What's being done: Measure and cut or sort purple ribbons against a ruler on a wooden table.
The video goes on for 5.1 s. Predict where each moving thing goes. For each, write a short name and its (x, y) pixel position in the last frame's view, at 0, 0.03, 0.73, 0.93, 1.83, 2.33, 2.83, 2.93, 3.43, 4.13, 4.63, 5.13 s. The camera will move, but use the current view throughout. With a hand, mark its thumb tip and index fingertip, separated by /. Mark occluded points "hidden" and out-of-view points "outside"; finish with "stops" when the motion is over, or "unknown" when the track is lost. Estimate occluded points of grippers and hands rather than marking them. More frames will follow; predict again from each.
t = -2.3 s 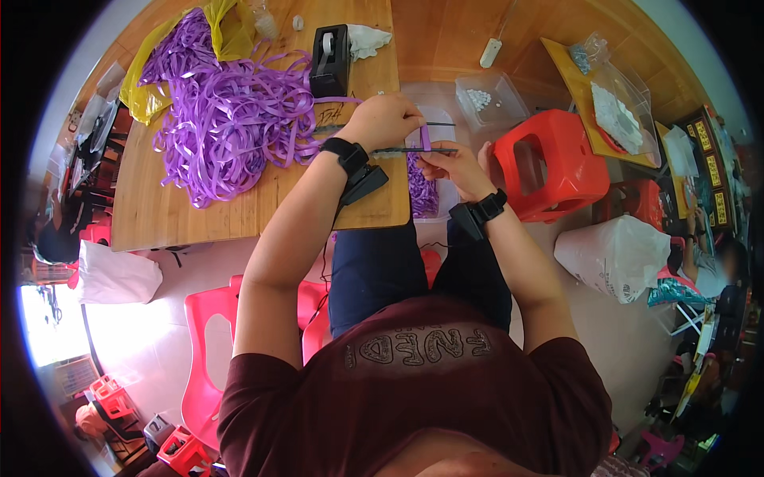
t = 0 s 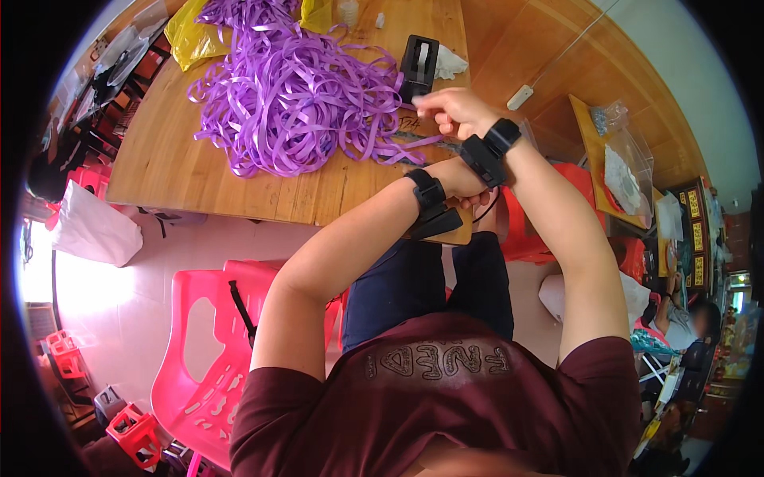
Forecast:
purple ribbon: hidden hidden (488, 170) (488, 173) (481, 169) (483, 171) (482, 172) (481, 172) (485, 172) (483, 173) (491, 180) (488, 203)
piece of clear tape: (417, 92) (415, 101) (487, 163) hidden hidden hidden hidden hidden hidden hidden hidden hidden
left hand: (496, 181)/(491, 193) (495, 181)/(490, 193) (488, 186)/(478, 197) (487, 188)/(477, 196) (486, 184)/(477, 195) (483, 184)/(475, 196) (482, 185)/(477, 196) (482, 184)/(478, 196) (482, 183)/(477, 196) (483, 184)/(478, 195) (484, 182)/(483, 186) (437, 169)/(443, 169)
right hand: (413, 99)/(417, 108) (411, 107)/(417, 114) (490, 166)/(497, 165) (488, 168)/(499, 166) (508, 166)/(484, 159) (497, 169)/(481, 170) (477, 171)/(461, 167) (479, 171)/(463, 167) (508, 157)/(483, 171) (485, 167)/(473, 171) (499, 168)/(488, 168) (496, 188)/(489, 193)

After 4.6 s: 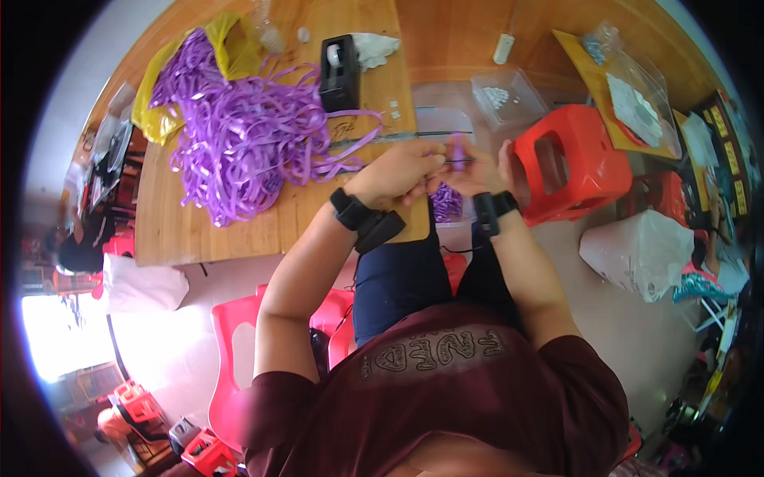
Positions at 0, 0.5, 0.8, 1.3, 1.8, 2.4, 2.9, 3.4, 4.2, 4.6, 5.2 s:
purple ribbon: (457, 153) (475, 174) hidden hidden hidden hidden hidden hidden hidden hidden hidden
purple ribbon: hidden hidden hidden hidden hidden (221, 100) (216, 129) (409, 191) (379, 181) (461, 174) (485, 190)
left hand: (438, 160)/(445, 163) (372, 167)/(386, 162) (374, 189)/(381, 178) (364, 162)/(358, 155) (248, 151)/(238, 151) (161, 1)/(174, 7) unknown
right hand: (469, 136)/(456, 139) (480, 156)/(473, 163) (468, 153)/(464, 150) (492, 175)/(487, 161) (464, 197)/(458, 179) (450, 194)/(441, 172) (442, 195)/(432, 177) (417, 167)/(408, 137) (461, 172)/(445, 170) (480, 184)/(478, 165) (516, 171)/(508, 154)

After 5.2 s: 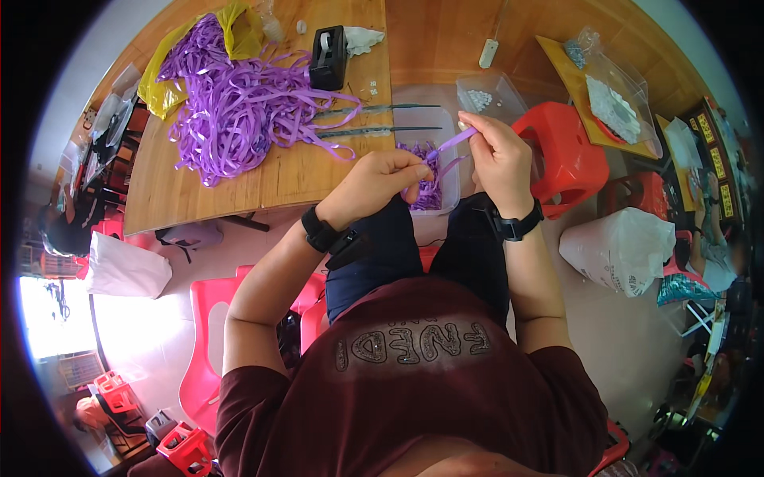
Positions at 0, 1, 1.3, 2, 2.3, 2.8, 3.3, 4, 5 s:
purple ribbon: (446, 147) (444, 150) (442, 121) (431, 114) (415, 115) (412, 124) (417, 167) (415, 187) (412, 187)
left hand: (424, 169)/(428, 180) (428, 171)/(428, 163) (426, 171)/(428, 165) (401, 114)/(406, 113) (405, 117)/(413, 102) (402, 119)/(412, 106) (404, 118)/(405, 108) (415, 232)/(416, 224) (418, 241)/(409, 248)
right hand: (475, 131)/(466, 114) (454, 142)/(442, 134) (450, 115)/(438, 107) (431, 105)/(419, 100) (418, 116)/(407, 110) (410, 139)/(402, 140) (423, 219)/(421, 225) (413, 261)/(415, 269) (425, 219)/(425, 230)

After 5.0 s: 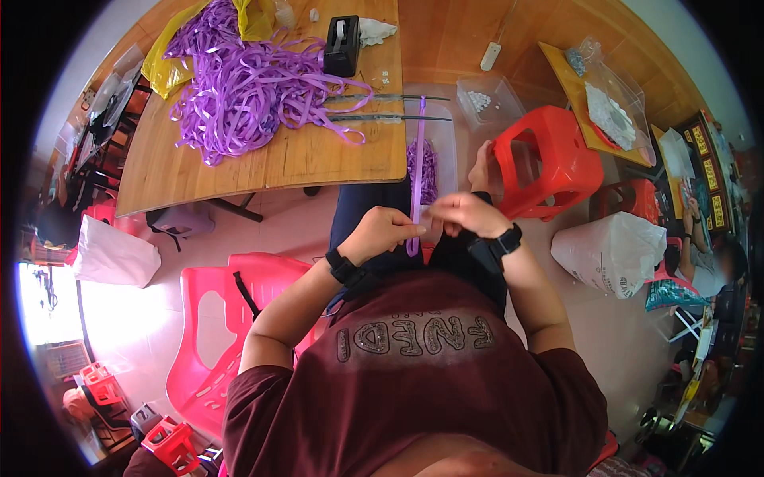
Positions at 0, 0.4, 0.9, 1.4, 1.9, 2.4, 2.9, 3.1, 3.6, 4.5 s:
purple ribbon: (418, 176) (425, 186) (432, 164) (422, 88) (424, 116) (422, 118) (420, 122) (420, 145) (424, 142) (422, 105)
left hand: (421, 230)/(411, 237) (435, 252)/(427, 253) (440, 236)/(444, 232) (397, 70)/(398, 57) (419, 99)/(420, 97) (419, 101)/(417, 104) (418, 102)/(414, 102) (419, 101)/(417, 103) (418, 100)/(415, 102) (416, 82)/(415, 84)
right hand: (430, 208)/(428, 220) (415, 141)/(412, 156) (435, 163)/(428, 155) (427, 59)/(419, 54) (415, 109)/(414, 119) (412, 136)/(411, 134) (406, 147)/(411, 155) (412, 191)/(418, 200) (430, 197)/(422, 181) (419, 88)/(415, 86)

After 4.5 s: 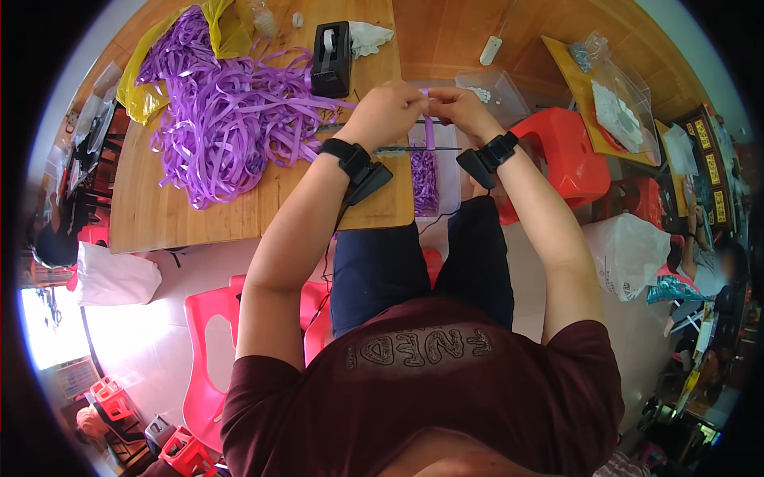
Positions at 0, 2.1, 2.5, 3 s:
piece of clear tape: hidden (331, 45) (331, 61) (384, 92)
left hand: (422, 102)/(420, 102) (429, 152)/(424, 170) (431, 150)/(437, 157) (436, 152)/(424, 171)
right hand: (425, 105)/(419, 100) (326, 53)/(335, 56) (331, 70)/(337, 78) (392, 94)/(406, 102)

